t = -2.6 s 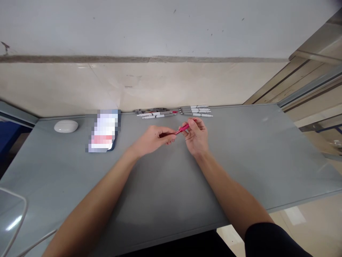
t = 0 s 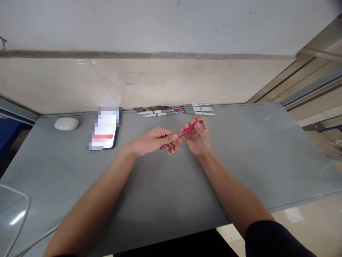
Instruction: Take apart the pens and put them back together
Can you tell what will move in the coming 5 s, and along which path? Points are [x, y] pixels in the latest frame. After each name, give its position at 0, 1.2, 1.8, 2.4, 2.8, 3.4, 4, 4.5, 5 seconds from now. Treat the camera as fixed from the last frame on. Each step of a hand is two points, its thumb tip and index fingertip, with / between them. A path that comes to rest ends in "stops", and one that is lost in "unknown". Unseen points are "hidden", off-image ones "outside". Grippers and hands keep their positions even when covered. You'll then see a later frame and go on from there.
red pen: [180, 135] [180, 134] [183, 131] [156, 124] [161, 125] [192, 128] [190, 126] stops
left hand: [180, 137]/[180, 147] [179, 136]/[179, 147] [181, 137]/[180, 145] [165, 124]/[164, 124] [163, 128]/[167, 125] [165, 134]/[166, 125] [168, 140]/[165, 125] stops
right hand: [195, 123]/[197, 123] [194, 122]/[195, 121] [197, 120]/[198, 118] [178, 128]/[176, 124] [184, 120]/[181, 118] [211, 114]/[204, 117] [212, 117]/[207, 126] stops

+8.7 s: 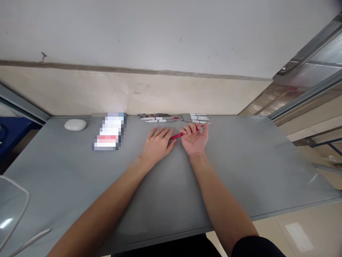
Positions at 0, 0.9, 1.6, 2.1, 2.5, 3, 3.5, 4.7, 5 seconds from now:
red pen: [186, 133] [174, 136] [184, 129] [192, 123] [192, 122] [196, 122] stops
left hand: [174, 140]/[174, 131] [170, 139]/[171, 136] [169, 139]/[167, 128] [169, 139]/[167, 129] [168, 139]/[167, 129] [169, 140]/[167, 130] [168, 142]/[167, 130] [159, 123]/[162, 124] [158, 124]/[162, 124]
right hand: [208, 121]/[199, 129] [178, 140]/[173, 134] [190, 128]/[183, 127] [197, 122]/[193, 124] [196, 120]/[192, 122] [178, 134]/[175, 131] [173, 140]/[171, 130] stops

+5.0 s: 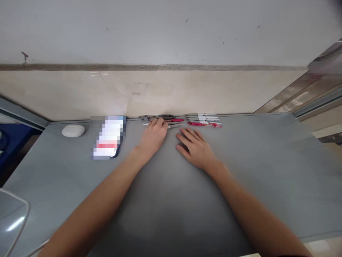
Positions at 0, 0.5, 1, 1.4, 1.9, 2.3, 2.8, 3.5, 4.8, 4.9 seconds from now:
white pen: [162, 126] [165, 125] [176, 149] [173, 153] [175, 153] [175, 150] [179, 149] stops
left hand: [161, 128]/[166, 127] [164, 129]/[169, 128] [177, 148]/[180, 146] [178, 150]/[180, 154] [178, 150]/[181, 156] [178, 150]/[179, 155] [183, 153]/[183, 153] [182, 153]/[181, 155] [182, 152]/[182, 155] [181, 151]/[182, 159]
right hand: [179, 146]/[177, 135] [180, 145]/[177, 135] [188, 130]/[183, 125] [185, 131]/[186, 129] [186, 131]/[185, 129] [186, 132]/[187, 130] [189, 132]/[191, 133] stops

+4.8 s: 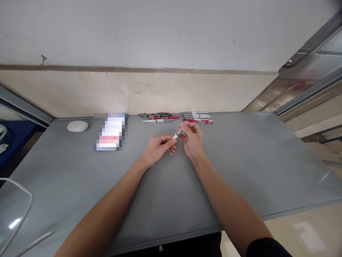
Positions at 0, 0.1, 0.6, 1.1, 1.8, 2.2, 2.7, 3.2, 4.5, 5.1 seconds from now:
left hand: [178, 141]/[178, 145] [177, 140]/[178, 148] [177, 141]/[178, 148] [178, 143]/[178, 144] [177, 144]/[178, 141] [176, 141]/[179, 148] [177, 142]/[178, 149] [177, 144]/[178, 144] [178, 145]/[179, 145] [174, 140]/[179, 136]
right hand: [183, 124]/[186, 126] [183, 124]/[185, 125] [182, 125]/[185, 127] [183, 125]/[188, 127] [184, 125]/[189, 128] [184, 125]/[186, 125] [184, 126]/[185, 123] [184, 125]/[187, 126] [186, 124]/[188, 123] [187, 121]/[186, 117]

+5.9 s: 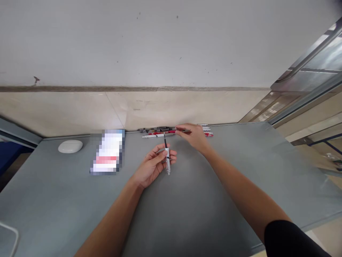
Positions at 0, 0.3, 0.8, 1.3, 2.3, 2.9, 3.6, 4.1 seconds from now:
white pen: [168, 158] [168, 157] [169, 158] [168, 159] [168, 157] [164, 157] [174, 159] [176, 166]
grey pen grip section: [182, 131] [176, 136] [174, 138] [176, 138] [175, 137] [177, 137] [179, 140] [179, 140]
left hand: [167, 151]/[170, 147] [168, 151]/[170, 147] [169, 152]/[171, 148] [169, 153]/[171, 149] [169, 150]/[170, 145] [166, 151]/[166, 146] [179, 162]/[181, 156] [181, 168]/[182, 165]
right hand: [178, 131]/[174, 127] [175, 136]/[169, 135] [175, 136]/[171, 136] [178, 137]/[174, 136] [179, 136]/[176, 136] [183, 135]/[178, 135] [189, 154]/[187, 146] [189, 159]/[190, 154]

